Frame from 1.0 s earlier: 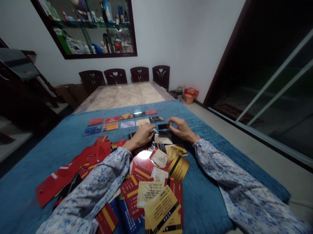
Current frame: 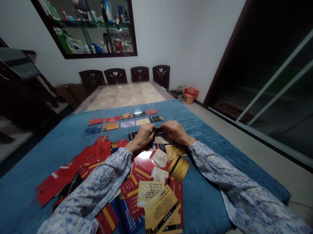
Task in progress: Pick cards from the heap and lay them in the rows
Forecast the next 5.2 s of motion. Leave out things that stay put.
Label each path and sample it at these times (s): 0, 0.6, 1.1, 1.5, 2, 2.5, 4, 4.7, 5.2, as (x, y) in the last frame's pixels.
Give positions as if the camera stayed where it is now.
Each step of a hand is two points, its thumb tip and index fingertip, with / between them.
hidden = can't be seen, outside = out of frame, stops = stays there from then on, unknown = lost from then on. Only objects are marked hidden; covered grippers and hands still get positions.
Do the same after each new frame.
black card with gold lettering: (159, 131) (158, 128) (157, 127) (158, 125) (158, 122) (158, 117) stops
left hand: (154, 130)/(156, 132) (149, 131)/(155, 124) (148, 130)/(154, 123) (150, 130)/(154, 123) (151, 129)/(154, 120) (152, 124)/(154, 117) (151, 123)/(152, 120) stops
right hand: (163, 129)/(159, 129) (166, 130)/(160, 125) (165, 130)/(158, 122) (166, 130)/(158, 121) (166, 126)/(158, 118) (164, 122)/(158, 116) stops

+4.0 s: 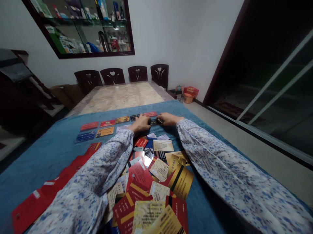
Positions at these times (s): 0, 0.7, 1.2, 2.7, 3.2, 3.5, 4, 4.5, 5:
black card with cream back: (163, 146) (163, 146) (163, 146) (164, 146) (163, 146) (164, 146) (163, 142) (164, 139) (164, 135)
left hand: (149, 127)/(151, 123) (150, 127)/(150, 125) (150, 127)/(151, 124) (158, 148)/(160, 147) (160, 150)/(158, 150) (160, 149)/(158, 151) (160, 142)/(160, 145) (154, 139)/(159, 142) (153, 138)/(160, 138)
right hand: (162, 124)/(156, 122) (163, 124)/(156, 121) (163, 124)/(157, 119) (166, 143)/(164, 141) (165, 150)/(164, 145) (165, 150)/(164, 146) (170, 144)/(163, 142) (170, 141)/(166, 140) (170, 136)/(171, 137)

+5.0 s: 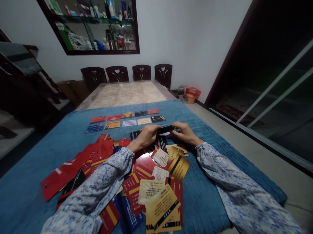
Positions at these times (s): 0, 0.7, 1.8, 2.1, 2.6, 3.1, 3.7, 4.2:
black card with cream back: (166, 129) (168, 126) (163, 131) (163, 131) (162, 129) (160, 121) (158, 117) (157, 118)
left hand: (156, 132)/(162, 131) (158, 130)/(163, 127) (154, 135)/(162, 129) (154, 136)/(161, 128) (156, 136)/(161, 125) (153, 127)/(157, 121) (152, 122)/(154, 118) (152, 123)/(154, 119)
right hand: (171, 130)/(171, 132) (172, 124)/(168, 122) (169, 132)/(164, 128) (171, 135)/(162, 126) (169, 134)/(162, 124) (165, 125)/(159, 120) (163, 120)/(158, 117) (163, 122)/(158, 118)

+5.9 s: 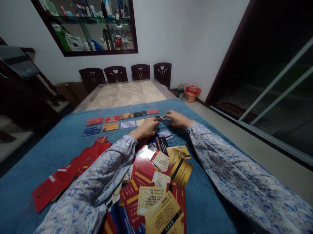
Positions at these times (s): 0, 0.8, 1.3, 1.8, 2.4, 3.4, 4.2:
black card with white text: (162, 145) (162, 145) (163, 144) (165, 140) (163, 138) (163, 134) (165, 133)
left hand: (155, 130)/(158, 129) (160, 142)/(161, 137) (160, 142)/(158, 138) (161, 138)/(164, 134) (156, 132)/(160, 132) (155, 131)/(160, 128) (155, 130)/(161, 129)
right hand: (168, 123)/(162, 118) (166, 137)/(163, 134) (161, 142)/(162, 137) (165, 132)/(166, 131) (162, 132)/(161, 129) (162, 143)/(161, 130) (170, 129)/(167, 130)

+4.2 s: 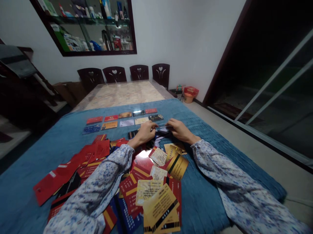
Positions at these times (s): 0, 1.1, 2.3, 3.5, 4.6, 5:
black card with white text: (163, 131) (162, 128) (156, 123) (140, 113) stops
left hand: (153, 128)/(158, 128) (152, 131)/(158, 125) (147, 129)/(151, 123) (133, 118)/(136, 114) (134, 118)/(136, 116) (134, 118)/(135, 116)
right hand: (167, 127)/(164, 129) (169, 132)/(163, 125) (160, 129)/(154, 120) (145, 116)/(144, 111) (145, 117)/(143, 113) (145, 117)/(142, 113)

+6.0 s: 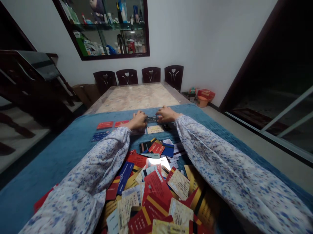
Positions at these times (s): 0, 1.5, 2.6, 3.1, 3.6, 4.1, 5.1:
red card with pale text: (156, 148) (155, 145) (165, 143) (166, 143) (166, 143) (168, 143) (168, 140)
left hand: (145, 124)/(148, 121) (152, 149)/(152, 146) (156, 148)/(158, 147) (157, 144)/(160, 145) (157, 144)/(161, 143) (160, 147)/(161, 145) (161, 148)/(158, 144)
right hand: (158, 121)/(155, 116) (157, 148)/(158, 142) (170, 140)/(171, 138) (171, 140)/(172, 137) (176, 147)/(168, 135) (179, 147)/(171, 139) (177, 146)/(173, 137)

